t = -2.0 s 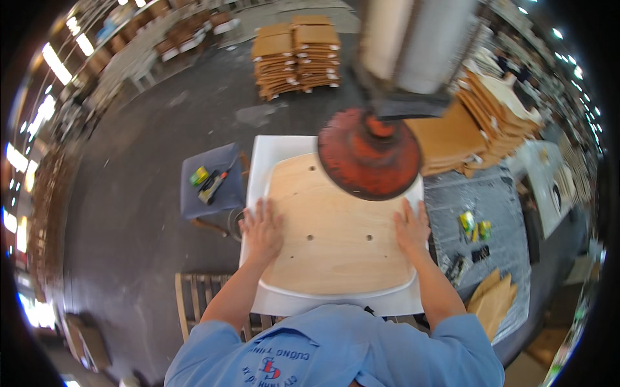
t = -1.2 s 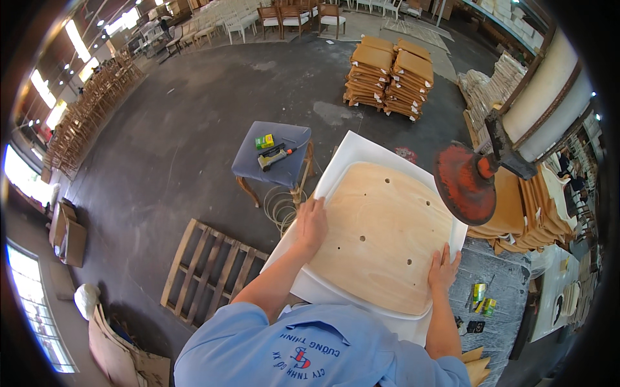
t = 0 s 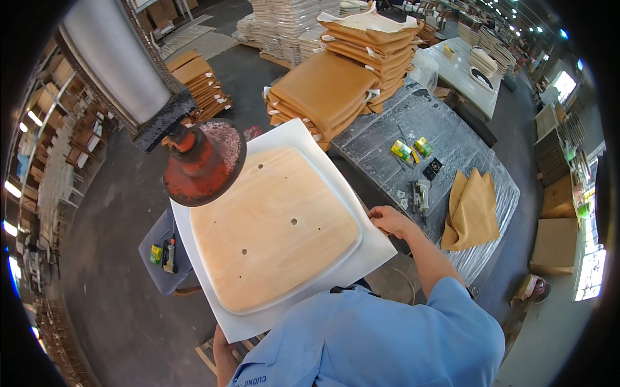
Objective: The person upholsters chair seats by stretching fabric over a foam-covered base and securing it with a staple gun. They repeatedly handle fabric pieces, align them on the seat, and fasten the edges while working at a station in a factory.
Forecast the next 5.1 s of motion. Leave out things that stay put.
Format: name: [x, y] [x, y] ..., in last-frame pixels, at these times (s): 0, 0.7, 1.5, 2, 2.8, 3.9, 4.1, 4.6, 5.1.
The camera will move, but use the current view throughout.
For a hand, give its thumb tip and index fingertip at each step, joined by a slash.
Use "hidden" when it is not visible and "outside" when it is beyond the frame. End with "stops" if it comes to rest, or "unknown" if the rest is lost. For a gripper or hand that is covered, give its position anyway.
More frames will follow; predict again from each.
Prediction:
left hand: [236, 323]/[239, 319] [219, 302]/[221, 301] [207, 243]/[194, 239] [209, 249]/[198, 243] [222, 252]/[211, 241] [227, 251]/[216, 239] [230, 253]/[219, 241] [247, 262]/[230, 250] [260, 267]/[239, 252]
right hand: [368, 218]/[367, 219] [362, 210]/[364, 210] [315, 192]/[317, 173] [317, 196]/[318, 178] [318, 191]/[316, 175] [325, 192]/[323, 176] [326, 197]/[324, 181] [315, 228]/[307, 212] [318, 231]/[311, 210]

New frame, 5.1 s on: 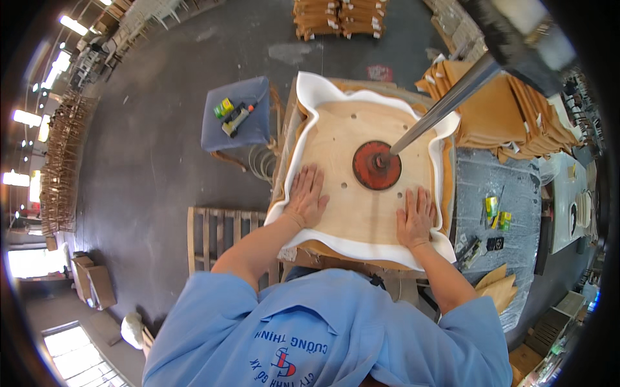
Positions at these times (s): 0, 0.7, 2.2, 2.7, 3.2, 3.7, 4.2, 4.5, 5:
left hand: [327, 197]/[320, 169] [328, 201]/[320, 174] [413, 243]/[420, 251] [422, 221]/[427, 242] [298, 266]/[292, 266] [336, 259]/[343, 269] [345, 253]/[347, 264] [309, 239]/[314, 247] [305, 228]/[292, 220]
right hand: [399, 210]/[409, 189] [398, 206]/[406, 184] [435, 242]/[435, 245] [450, 222]/[455, 235] [465, 201]/[459, 207] [354, 277]/[349, 276] [353, 253]/[359, 266] [377, 259]/[372, 272] [365, 269]/[359, 265]

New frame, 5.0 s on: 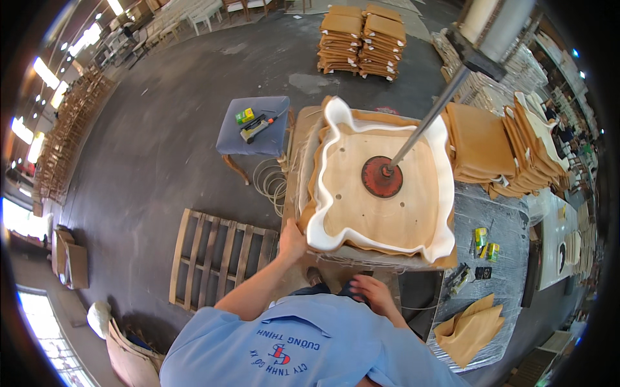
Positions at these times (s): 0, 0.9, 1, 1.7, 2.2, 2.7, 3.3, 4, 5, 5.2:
plywood chair seat with white foam and tan cover: [381, 186] [382, 181] [381, 183] [381, 180] [380, 180] [380, 182] [380, 180] [376, 180] [371, 179] [370, 178]
left hand: [309, 231]/[297, 223] [356, 253]/[349, 272] [360, 260]/[353, 277] [319, 229]/[314, 242] [350, 245]/[349, 264] [362, 258]/[351, 279] [352, 254]/[355, 253] [312, 200]/[312, 208] [317, 216]/[317, 226] [312, 217]/[313, 225]
right hand: [361, 278]/[355, 276] [354, 260]/[344, 266] [361, 262]/[351, 269] [334, 258]/[323, 261] [353, 249]/[343, 259] [401, 250]/[395, 268] [457, 224]/[456, 226] [328, 264]/[336, 246] [370, 257]/[372, 253] [386, 257]/[387, 250]

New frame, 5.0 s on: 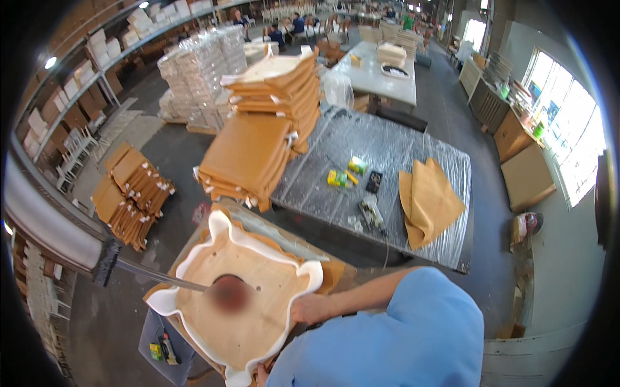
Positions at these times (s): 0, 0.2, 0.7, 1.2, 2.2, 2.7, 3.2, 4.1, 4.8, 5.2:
plywood chair seat with white foam and tan cover: [232, 298] [231, 300] [232, 296] [233, 296] [239, 286] [238, 296] [236, 299] [244, 298] stops
grey pneumatic staple gun: [372, 215] [372, 215] [372, 215] [372, 215] [376, 213] [375, 263] [343, 276] [312, 271] [308, 267] [305, 268]
left hand: [253, 354]/[263, 354] [252, 358]/[261, 357] [260, 360]/[265, 356] [298, 323]/[280, 309] [306, 323]/[299, 313] [312, 298]/[299, 293] [303, 291]/[297, 292] [297, 284]/[291, 285] stops
right hand: [304, 323]/[301, 320] [307, 310]/[301, 307] [309, 292]/[303, 293] [302, 292]/[296, 292] [371, 215]/[377, 207] [366, 268]/[365, 259] [339, 289]/[329, 271] [307, 284]/[308, 277] [305, 281]/[308, 275] [302, 282]/[305, 277]

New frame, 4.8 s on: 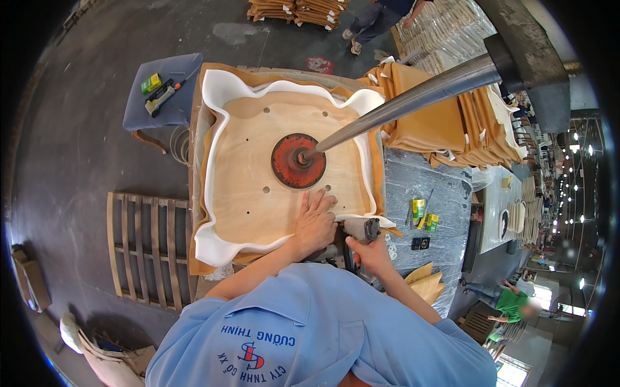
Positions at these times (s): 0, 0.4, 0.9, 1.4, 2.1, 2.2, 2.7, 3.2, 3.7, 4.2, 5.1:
grey pneumatic staple gun: [359, 235] [358, 234] [355, 232] [352, 228] [358, 225] [359, 224] [360, 222] [337, 257] [304, 257] [295, 248] [350, 264]
left hand: [335, 226]/[331, 221] [335, 225]/[330, 222] [330, 223]/[327, 219] [289, 257]/[290, 245] [264, 258]/[266, 247] [269, 258]/[266, 250] [274, 253]/[267, 247] [279, 239]/[271, 238] [283, 238]/[277, 239] [274, 234]/[272, 231] [319, 230]/[315, 220]
right hand: [346, 239]/[350, 238] [344, 237]/[348, 236] [336, 234]/[342, 225] [328, 226]/[339, 212] [340, 227]/[347, 220] [341, 227]/[347, 220] [343, 225]/[350, 218] [323, 258]/[326, 254] [289, 258]/[293, 260] [278, 251]/[298, 234] [332, 254]/[336, 248]

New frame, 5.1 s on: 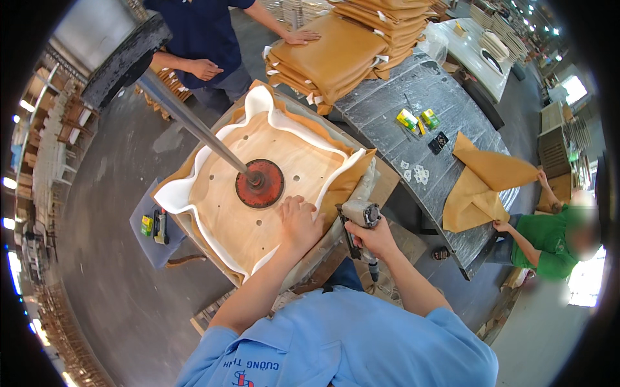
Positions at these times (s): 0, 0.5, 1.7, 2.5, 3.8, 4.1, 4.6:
grey pneumatic staple gun: [360, 221] [361, 207] [346, 195] [348, 201] [346, 221] [342, 216] [339, 222]
left hand: [323, 216]/[313, 212] [333, 206]/[327, 211] [331, 208]/[327, 208] [329, 223]/[321, 221] [322, 224]/[317, 227] [323, 225]/[318, 228] [320, 228]/[313, 231]
right hand: [345, 224]/[348, 217] [349, 215]/[351, 210] [336, 208]/[341, 197] [336, 214]/[342, 209] [334, 231]/[339, 227] [330, 228]/[337, 225] [329, 233]/[335, 228]

